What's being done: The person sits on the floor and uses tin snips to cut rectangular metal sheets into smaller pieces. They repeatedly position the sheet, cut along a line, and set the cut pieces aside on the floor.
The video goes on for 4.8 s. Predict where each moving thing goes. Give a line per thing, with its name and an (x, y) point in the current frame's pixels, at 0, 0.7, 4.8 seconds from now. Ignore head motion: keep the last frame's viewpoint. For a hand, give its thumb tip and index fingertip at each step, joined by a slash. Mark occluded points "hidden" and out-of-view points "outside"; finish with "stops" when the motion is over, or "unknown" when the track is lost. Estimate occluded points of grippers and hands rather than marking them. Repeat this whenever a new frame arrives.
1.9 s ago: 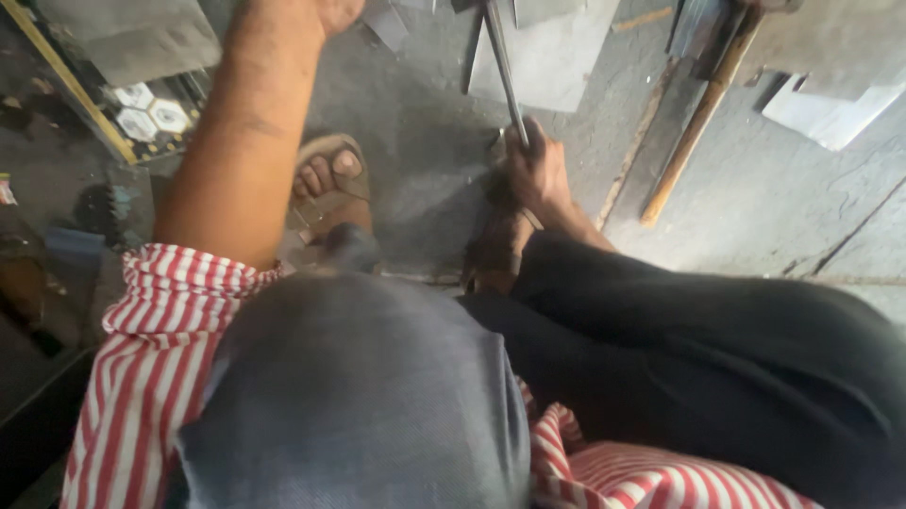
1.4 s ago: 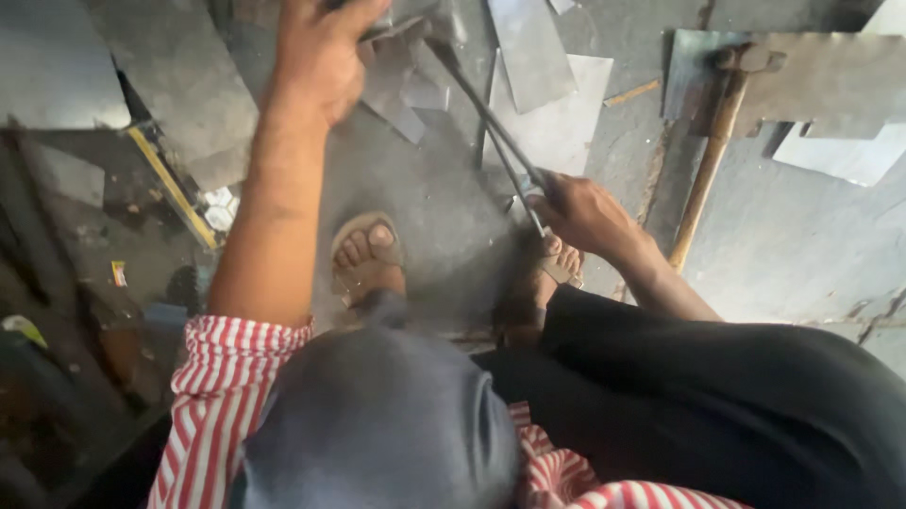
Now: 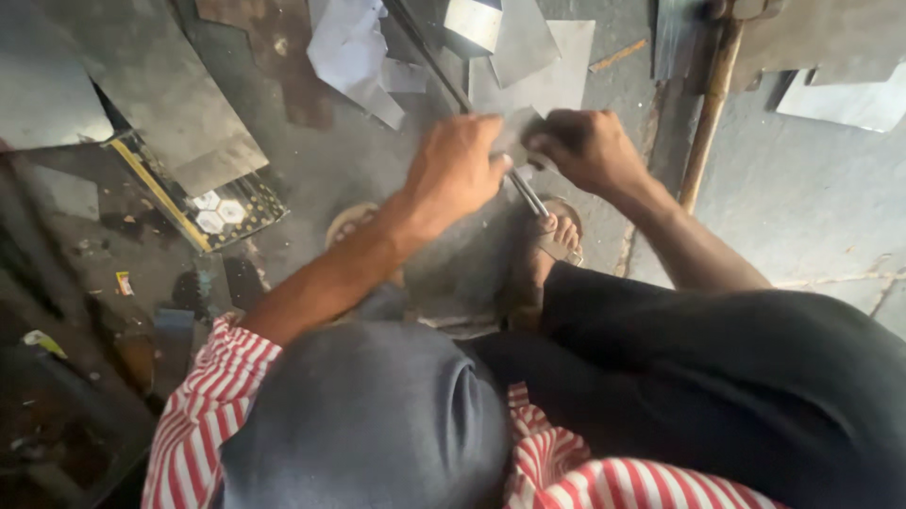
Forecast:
long tin snips: (456, 96) (456, 96) (498, 104)
notched metal sheet: (347, 45) (364, 17) hidden
small metal strip: (517, 134) (456, 48) hidden
left hand: (512, 159)/(500, 130) (405, 55)/(384, 24) (397, 54)/(396, 48)
right hand: (528, 139)/(533, 136) (502, 160)/(516, 103) (525, 194)/(525, 192)

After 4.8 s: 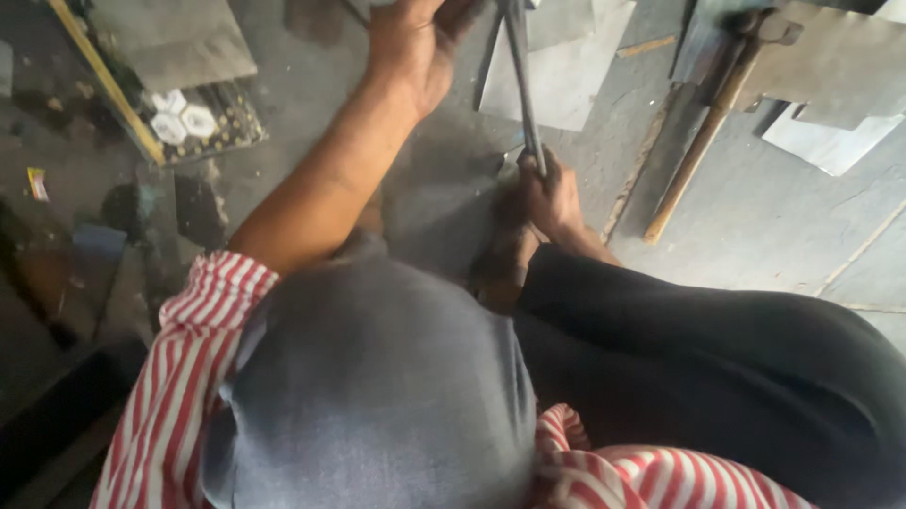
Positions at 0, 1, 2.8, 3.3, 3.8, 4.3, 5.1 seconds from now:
long tin snips: (520, 64) (498, 63) (514, 38) (520, 53) (516, 55) (517, 56) (479, 45)
right hand: (529, 165)/(528, 164) (523, 12)/outside (531, 156)/(542, 118) (528, 155)/(526, 158) (523, 150)/(526, 153) (523, 151)/(529, 148) (518, 165)/(520, 160)

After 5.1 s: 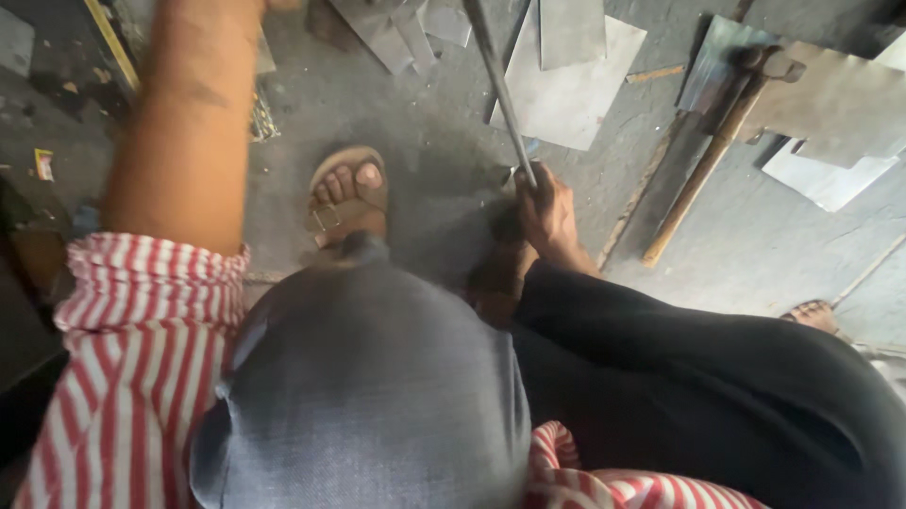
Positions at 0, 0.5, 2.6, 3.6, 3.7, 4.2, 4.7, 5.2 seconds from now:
long tin snips: (490, 59) (522, 77) (499, 39) (502, 19) stops
small metal plate with clipped corners: hidden hidden hidden (454, 23) outside (516, 85) (561, 119) (533, 62)
left hand: (351, 53)/(339, 28) (382, 55)/(371, 32) unknown
right hand: (521, 178)/(523, 173) (532, 173)/(523, 162) (535, 151)/(550, 118) (575, 79)/(588, 83) (571, 61)/(586, 64) (561, 110)/(568, 95) (608, 159)/(591, 163) (566, 104)/(573, 96)

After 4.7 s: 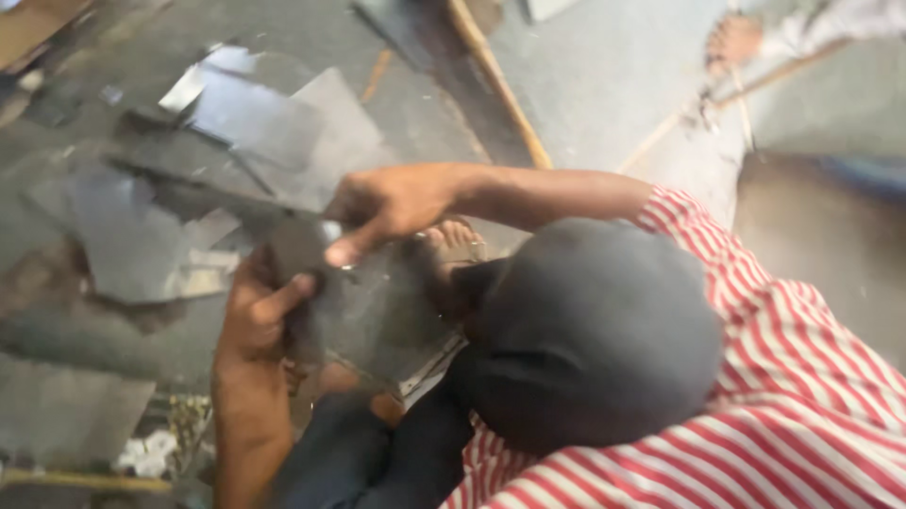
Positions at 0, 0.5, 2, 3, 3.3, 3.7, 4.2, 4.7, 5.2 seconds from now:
long tin snips: (226, 198) (226, 198) (247, 198) (283, 186) (288, 178) (293, 180) (286, 180) (273, 197) (271, 163)
small metal plate with clipped corners: (300, 254) (236, 234) (141, 233) (164, 242) (168, 240) (173, 238) (192, 222) (181, 224) (162, 236)
left hand: (304, 281)/(301, 238) (282, 249)/(238, 245) (113, 249)/(108, 231) (138, 242)/(131, 230) unknown
right hand: (335, 266)/(347, 258) (307, 224)/(313, 204) (366, 254)/(352, 237) (361, 240)/(371, 234) (366, 235)/(373, 225) (365, 237)/(373, 228) (358, 239)/(365, 225) (361, 249)/(369, 239) (368, 239)/(357, 226)

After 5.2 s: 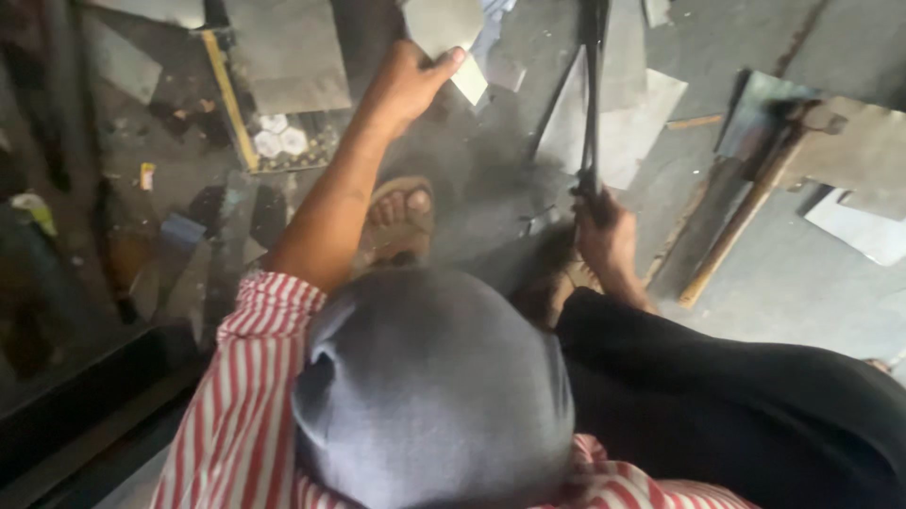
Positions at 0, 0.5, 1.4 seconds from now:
long tin snips: (595, 78) (574, 78) (601, 66)
small metal plate with clipped corners: (444, 25) (453, 8) (453, 8)
long rectangular metal sheet: (290, 51) (290, 51) outside
left hand: (457, 54)/(442, 55) (304, 109)/(322, 111) outside
right hand: (578, 200)/(579, 183) (574, 197)/(578, 176) (597, 205)/(604, 184)

